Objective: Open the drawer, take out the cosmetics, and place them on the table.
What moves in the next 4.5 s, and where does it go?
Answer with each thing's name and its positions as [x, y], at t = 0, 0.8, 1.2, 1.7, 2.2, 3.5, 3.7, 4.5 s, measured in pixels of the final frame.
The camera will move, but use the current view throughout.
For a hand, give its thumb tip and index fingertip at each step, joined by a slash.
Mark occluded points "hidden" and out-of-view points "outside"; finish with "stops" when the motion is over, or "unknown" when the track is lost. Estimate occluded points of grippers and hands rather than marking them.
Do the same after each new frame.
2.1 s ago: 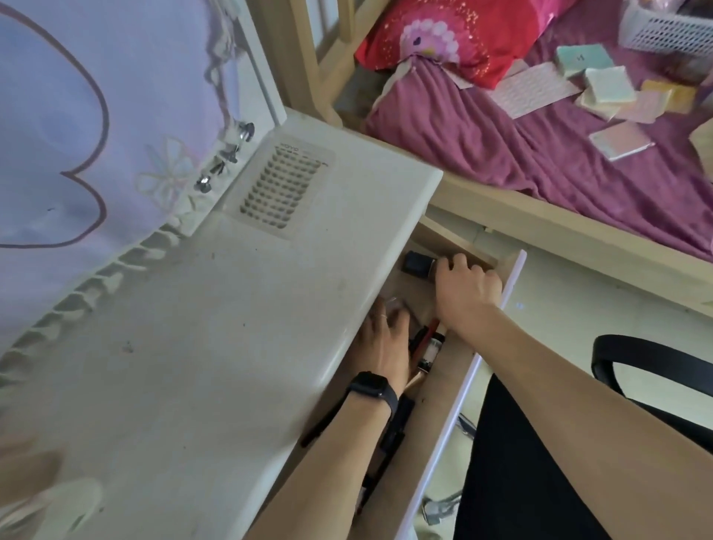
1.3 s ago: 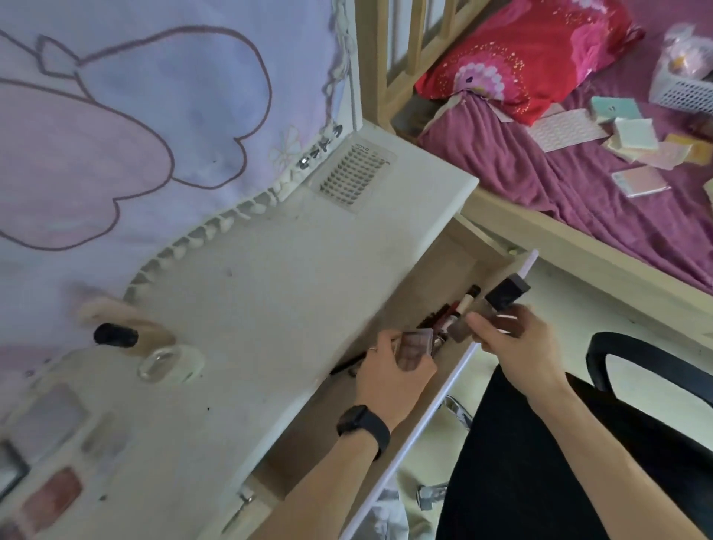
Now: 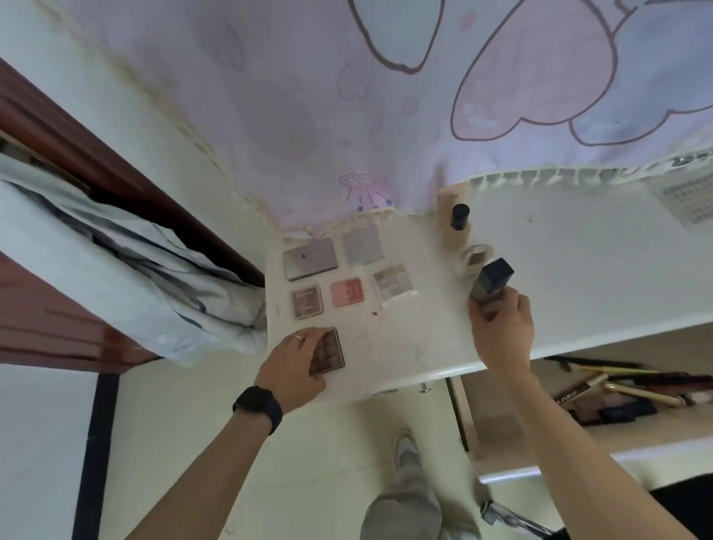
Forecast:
dark red lip gloss with silver cap: hidden hidden hidden hidden [564, 415] [550, 246] [546, 230] [519, 233]
small white tube with black cap: hidden hidden [568, 420] [568, 420] [622, 397] [592, 286] [579, 248] [547, 236]
navy rectangular lipstick: [627, 410] [627, 410] [627, 410] hidden hidden [636, 293] [606, 263] [554, 236]
gold mascara tube: [644, 394] [644, 394] [644, 394] [626, 381] hidden [658, 302] [620, 269] [569, 238]
left hand: [319, 377]/[327, 329] [393, 389]/[399, 343] [564, 437]/[558, 401] [573, 418]/[567, 406] [553, 412]/[558, 403] [572, 257]/[583, 266] [549, 237]/[546, 236] [556, 267]/[539, 231]
right hand: [471, 305]/[488, 305] [491, 345]/[516, 324] [646, 475]/[655, 455] [631, 414]/[630, 379] [630, 410]/[616, 383] [635, 296]/[638, 319] [604, 267]/[611, 282] [576, 241]/[566, 226]

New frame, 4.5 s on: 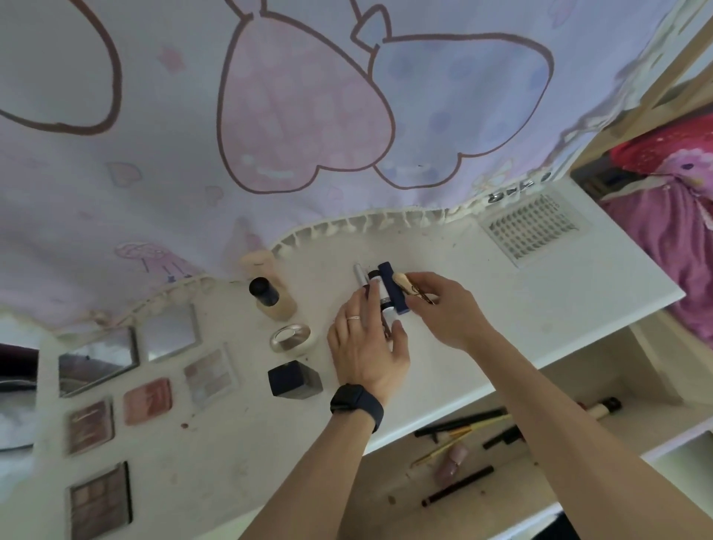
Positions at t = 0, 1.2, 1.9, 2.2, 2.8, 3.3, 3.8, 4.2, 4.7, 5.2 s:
dark red lip gloss with silver cap: [363, 284] [335, 272] [343, 297] stops
small white tube with black cap: [381, 292] [347, 278] [349, 284] stops
navy rectangular lipstick: [393, 287] [363, 282] stops
gold mascara tube: [410, 287] [373, 276] stops
yellow makeup brushes: [457, 438] [457, 438] [457, 438] [457, 438] [489, 430] [483, 456] [493, 464] [487, 466] outside [250, 443]
pair of black eyeliner pens: [504, 436] [504, 436] [504, 436] [504, 436] [526, 431] [536, 417] [552, 439] [564, 477] [495, 520] [418, 465]
pair of thin black makeup pencils: [458, 457] [458, 457] [458, 457] [458, 457] [470, 460] [478, 462] [473, 436] [464, 467] stops
left hand: [395, 327]/[374, 286] [374, 322]/[342, 279] [463, 509]/[482, 471] [461, 453]/[447, 415] [471, 461]/[453, 441] [449, 471]/[448, 467] [442, 464]/[451, 466] [479, 486]/[476, 498] outside [274, 426]/[262, 428]
right hand: [411, 294]/[400, 277] [383, 285]/[370, 263] [522, 488]/[511, 475] [510, 467]/[499, 452] [525, 442]/[539, 441] [527, 442]/[528, 445] [544, 445]/[550, 451] [546, 477]/[535, 465] [487, 517]/[475, 509] [411, 467]/[405, 463]

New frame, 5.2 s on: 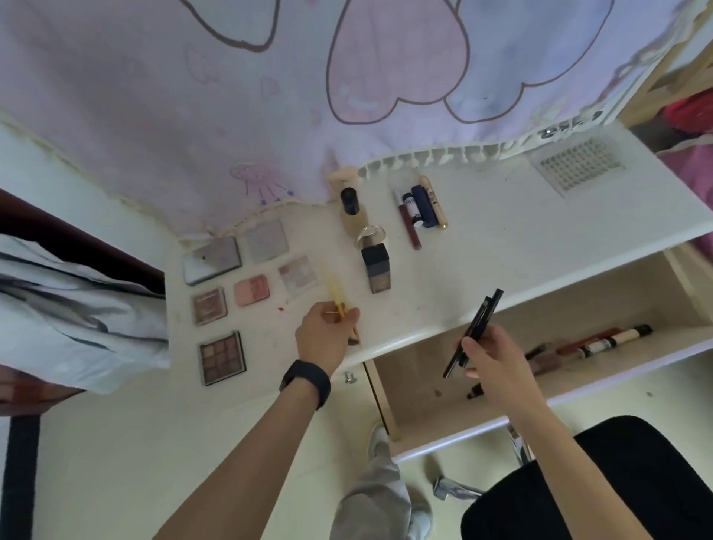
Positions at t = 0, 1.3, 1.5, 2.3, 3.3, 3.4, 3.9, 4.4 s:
yellow makeup brushes: [342, 308] [350, 289] [350, 288] [352, 301] stops
pair of black eyeliner pens: [474, 332] [392, 212] [390, 219] [396, 224] stops
pair of thin black makeup pencils: [481, 386] [481, 386] [481, 386] [481, 386] [505, 389] [503, 391] [496, 379] [490, 311]
pink lip gloss tube: [544, 363] hidden hidden hidden [540, 360] [541, 357] [561, 333] [571, 341]
left hand: [355, 305]/[344, 308] [360, 297]/[338, 276] [359, 296]/[338, 275] [353, 302]/[337, 282] [492, 382]/[482, 387] [488, 385]/[481, 388] [491, 387]/[478, 382] [503, 320]/[497, 316]
right hand: [465, 339]/[461, 335] [390, 225]/[406, 216] [393, 232]/[406, 227] [484, 338]/[479, 331] [531, 376]/[528, 370] [531, 375]/[528, 370] [568, 315]/[562, 319] [569, 336]/[558, 330]

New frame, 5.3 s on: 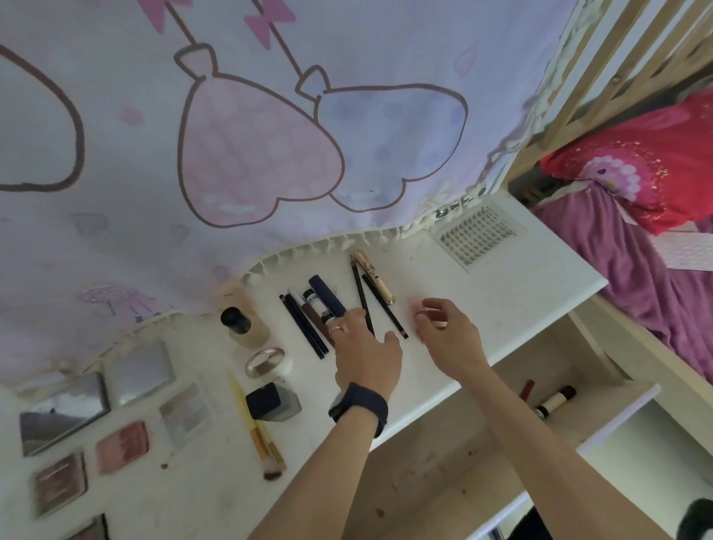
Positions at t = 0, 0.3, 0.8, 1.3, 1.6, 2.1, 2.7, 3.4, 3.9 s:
gold mascara tube: [373, 277] [373, 277] [373, 277] [373, 277] [391, 262] [355, 280] stops
pair of thin black makeup pencils: [374, 303] [378, 298] [382, 289] [367, 284] [368, 290] [349, 295] [346, 294] [344, 305] [344, 305]
pink lip gloss tube: [418, 311] [411, 306] [431, 303] [430, 252] [399, 254] [375, 275] [368, 280] stops
left hand: [389, 327]/[366, 310] [406, 336]/[390, 298] [389, 349]/[403, 305] [389, 339]/[378, 296] [381, 342]/[370, 292] [378, 344]/[356, 291] [382, 342]/[367, 295] [524, 435]/[517, 415] [534, 417]/[518, 421]
right hand: [419, 308]/[422, 300] [420, 313]/[422, 299] [433, 311]/[434, 307] [432, 246]/[436, 257] [402, 272]/[390, 254] [386, 307]/[379, 276] [407, 316]/[388, 295] [587, 463]/[577, 441] [557, 419]/[550, 409]

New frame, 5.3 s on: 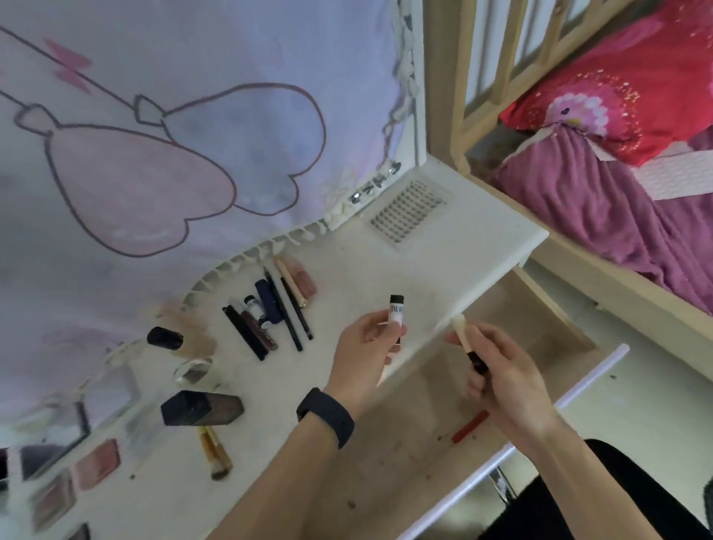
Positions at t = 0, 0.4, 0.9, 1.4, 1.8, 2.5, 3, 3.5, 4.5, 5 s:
small white tube with black cap: [396, 316] [316, 265] [311, 272] stops
beige concealer with black cap: [469, 344] [374, 275] [325, 269] stops
red lip pencil: [470, 426] [470, 426] [470, 426] [470, 426] [470, 426] [461, 427] [450, 413] [393, 284] [334, 261] [332, 262]
left hand: [396, 319]/[400, 315] [317, 264]/[306, 280] [295, 270]/[293, 252] [304, 276]/[299, 264] [370, 339]/[366, 300] [379, 353]/[373, 316] stops
right hand: [467, 330]/[455, 326] [371, 278]/[371, 265] [325, 274]/[323, 255] [327, 280]/[323, 260] [432, 361]/[424, 349] [475, 424]/[467, 402] [468, 408]/[467, 410] [395, 289]/[383, 277] [339, 263]/[335, 257] [478, 329]/[471, 314]

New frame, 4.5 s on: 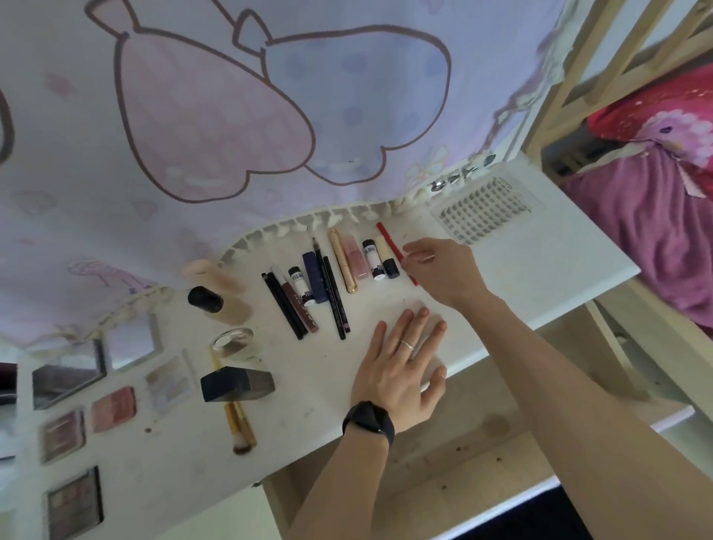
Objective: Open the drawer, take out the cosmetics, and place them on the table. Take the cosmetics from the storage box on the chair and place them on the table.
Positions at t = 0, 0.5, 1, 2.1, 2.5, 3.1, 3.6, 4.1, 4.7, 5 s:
wooden drawer with lilac front: [485, 445] [485, 445] [485, 445] [486, 443] [478, 411] [528, 429] [528, 429] [528, 429] hidden hidden
left hand: [436, 368]/[436, 321] [435, 365]/[434, 321] [436, 369]/[434, 324] [438, 367]/[439, 322] [440, 372]/[439, 321] [438, 374]/[435, 324] [541, 432]/[540, 398] unknown
right hand: [409, 258]/[403, 249] [573, 380]/[570, 362] [535, 499]/[535, 485] [499, 428]/[501, 408] [464, 387]/[475, 377] [451, 395]/[457, 376] outside unknown

